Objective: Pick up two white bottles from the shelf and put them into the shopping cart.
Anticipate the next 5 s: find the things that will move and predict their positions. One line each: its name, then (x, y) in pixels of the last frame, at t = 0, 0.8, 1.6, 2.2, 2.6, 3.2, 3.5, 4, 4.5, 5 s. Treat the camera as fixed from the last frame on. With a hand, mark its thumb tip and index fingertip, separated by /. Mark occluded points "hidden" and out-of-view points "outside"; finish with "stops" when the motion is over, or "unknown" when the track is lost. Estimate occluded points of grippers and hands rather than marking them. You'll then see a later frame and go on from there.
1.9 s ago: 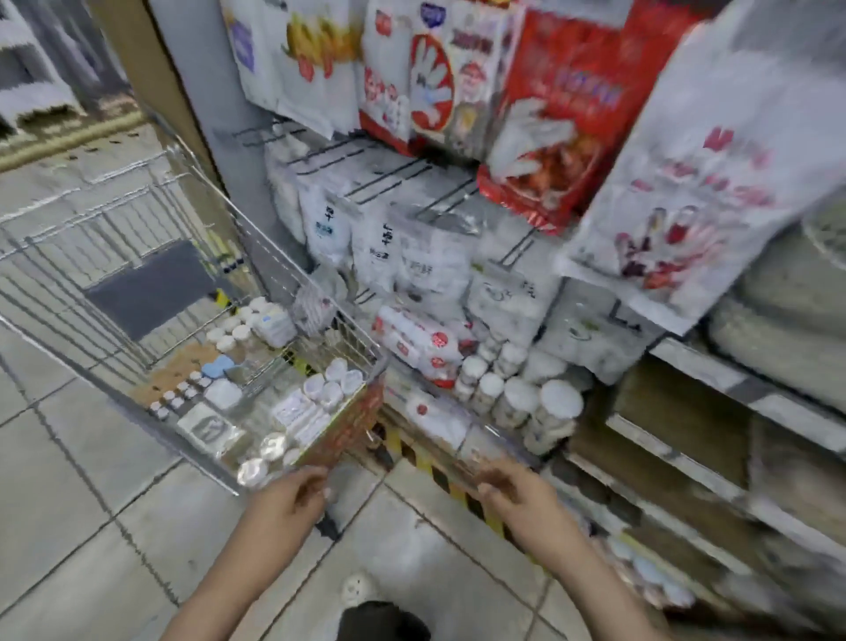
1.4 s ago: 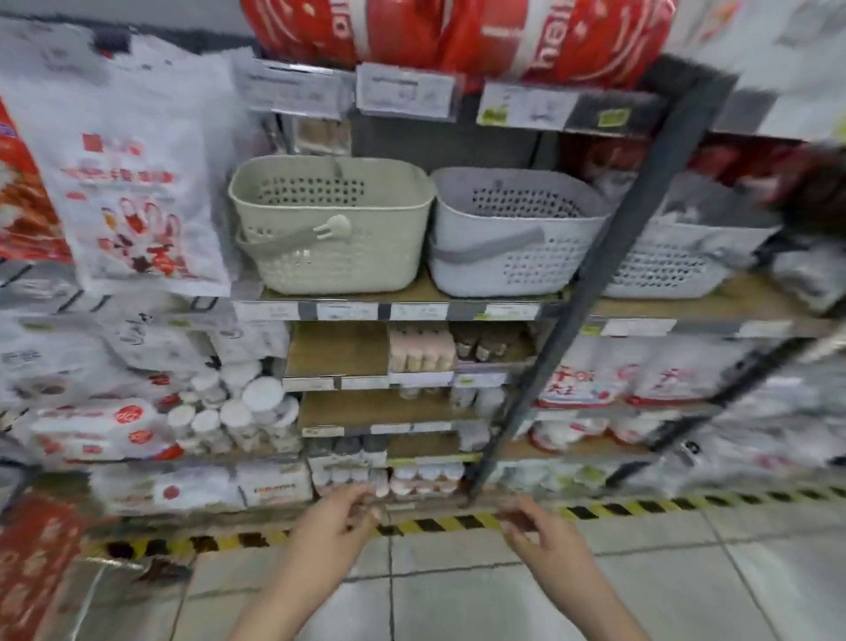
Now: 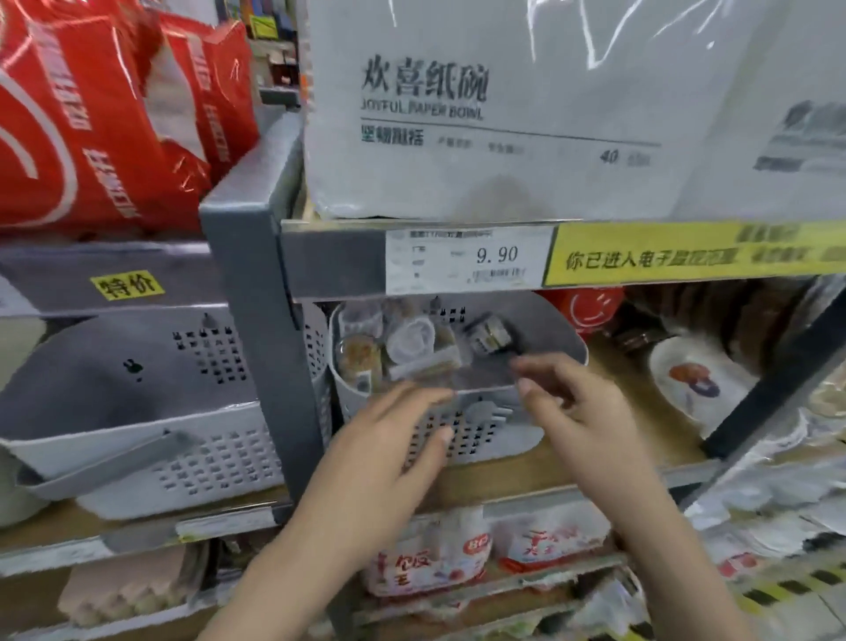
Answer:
white translucent floss pick container: (362, 320) (373, 315) (430, 316) (349, 517) hidden hidden hidden hidden hidden outside
white translucent floss pick container: (411, 340) (420, 336) (530, 337) (576, 453) outside hidden hidden hidden hidden outside
left hand: (458, 422)/(471, 378) (375, 319)/(355, 305) (434, 328)/(389, 304) (398, 601)/(275, 498) unknown
right hand: (517, 380)/(502, 366) (426, 366)/(394, 307) (501, 368)/(493, 307) (545, 493)/(523, 399) outside unknown

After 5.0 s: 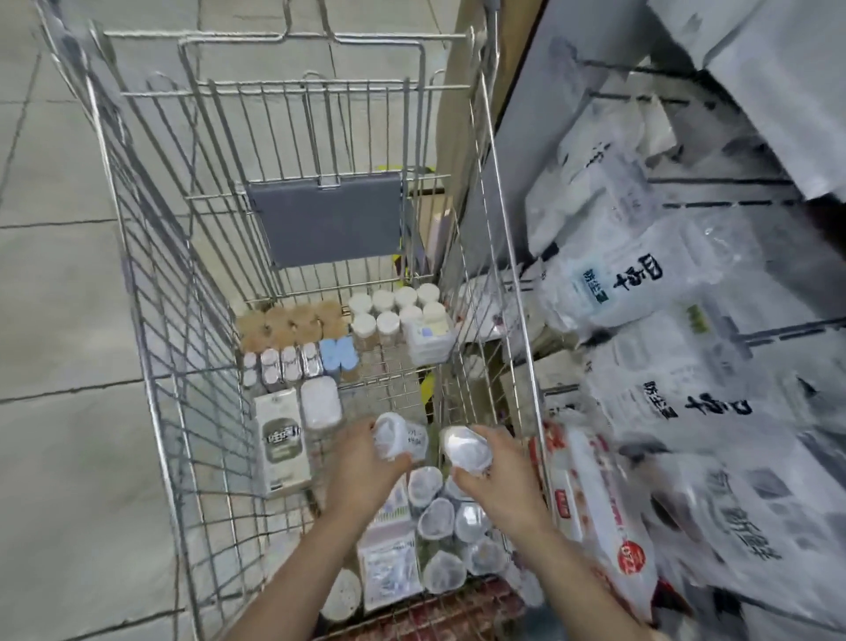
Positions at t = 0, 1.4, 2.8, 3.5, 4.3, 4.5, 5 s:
white translucent floss pick container: (398, 437) (423, 455) (425, 455) (424, 455) (423, 465) (423, 465) hidden
white translucent floss pick container: (465, 451) (450, 451) (449, 445) (446, 449) (458, 459) (458, 459) hidden
left hand: (409, 453)/(386, 420) (426, 459)/(430, 443) (428, 453)/(421, 447) (428, 456)/(430, 444) (387, 523)/(391, 503) outside/(455, 607) unknown
right hand: (451, 471)/(463, 429) (445, 469)/(457, 440) (448, 455)/(459, 415) (438, 459)/(450, 419) (484, 582)/(479, 555) outside unknown

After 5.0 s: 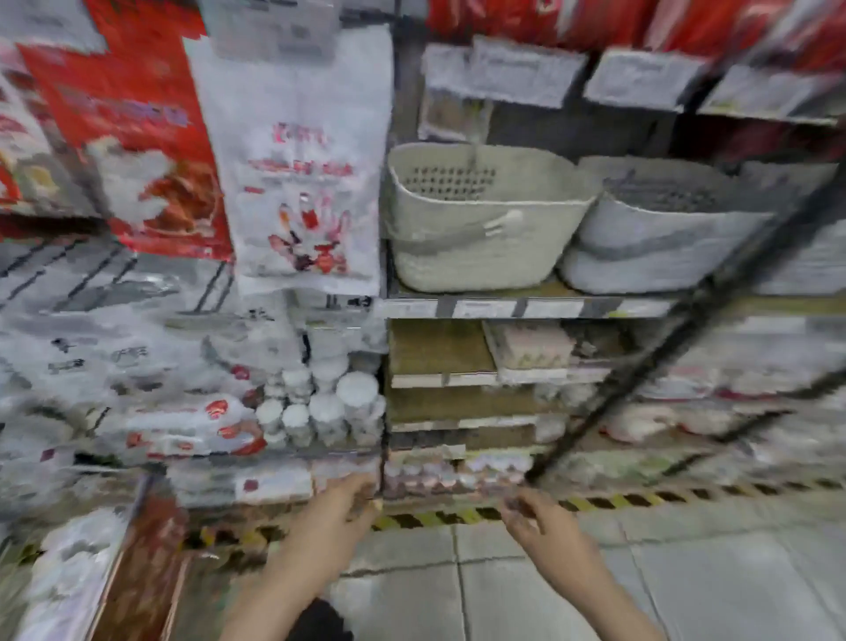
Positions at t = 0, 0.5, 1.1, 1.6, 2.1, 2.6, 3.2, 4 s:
white-capped toothpick bottle: hidden hidden hidden outside (800, 206) (820, 207) outside outside
white-capped toothpick bottle: hidden hidden (835, 213) (835, 213) (834, 213) (813, 218) (827, 211) outside
left hand: (382, 491)/(384, 467) (640, 472)/(650, 463) (827, 356)/(831, 347) outside (810, 213)/(796, 183) (830, 222)/(816, 214) outside outside
right hand: (501, 505)/(496, 498) (735, 566)/(728, 554) outside outside outside (840, 215)/(834, 201) outside/(842, 194) outside

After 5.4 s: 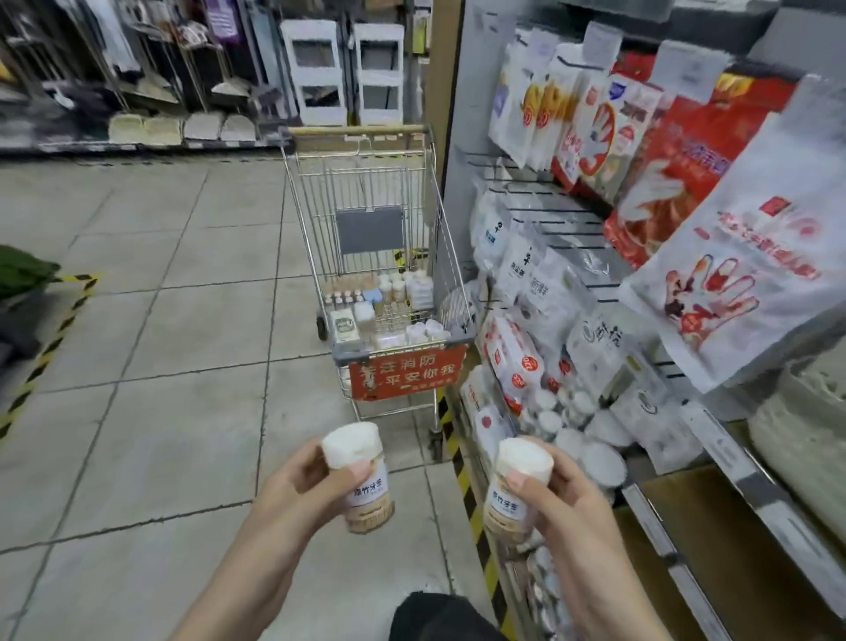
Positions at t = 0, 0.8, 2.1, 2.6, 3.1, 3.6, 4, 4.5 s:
white-capped toothpick bottle: (358, 477) (328, 285) (383, 275) (386, 285) stops
white-capped toothpick bottle: (517, 489) (430, 277) (400, 275) (399, 287) stops
left hand: (368, 479)/(373, 439) (338, 278)/(330, 275) (389, 273)/(380, 273) (390, 282)/(382, 282) (390, 303)/(382, 294) (389, 305)/(382, 294) (375, 290)/(373, 284) (352, 287)/(356, 287)
right hand: (501, 486)/(508, 446) (421, 273)/(428, 273) (397, 280)/(401, 275) (397, 296)/(404, 285) (397, 303)/(406, 291) (401, 301)/(406, 288) (401, 291)/(399, 283) (391, 300)/(393, 305)

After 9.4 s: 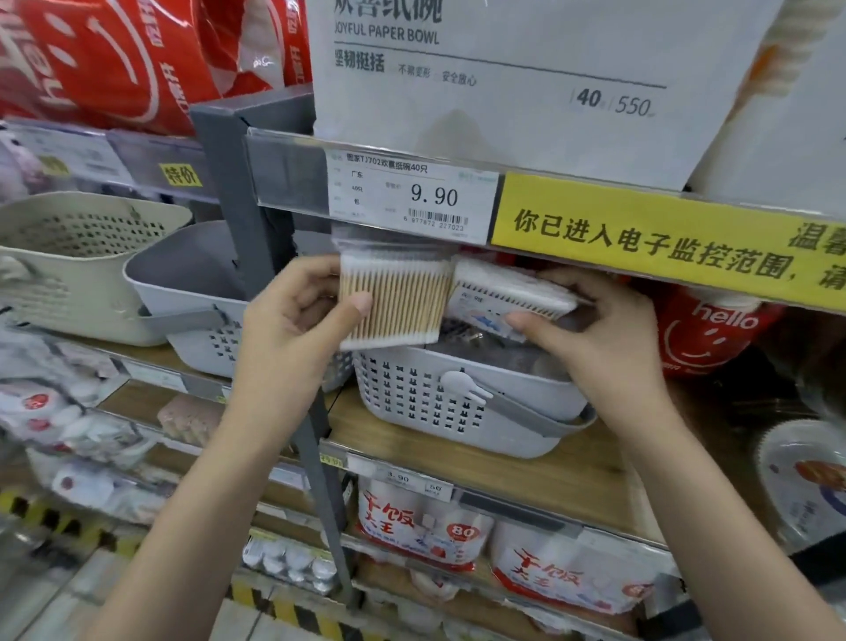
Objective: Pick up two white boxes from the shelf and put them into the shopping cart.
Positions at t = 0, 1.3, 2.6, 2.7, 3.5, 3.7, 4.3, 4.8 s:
pack of cotton swabs: (393, 299) outside outside outside outside outside outside outside
pack of cotton swabs: (509, 300) outside outside outside outside outside outside outside
left hand: (367, 294)/(371, 265) outside outside outside outside outside outside outside
right hand: (505, 310)/(527, 277) outside outside outside outside outside outside outside

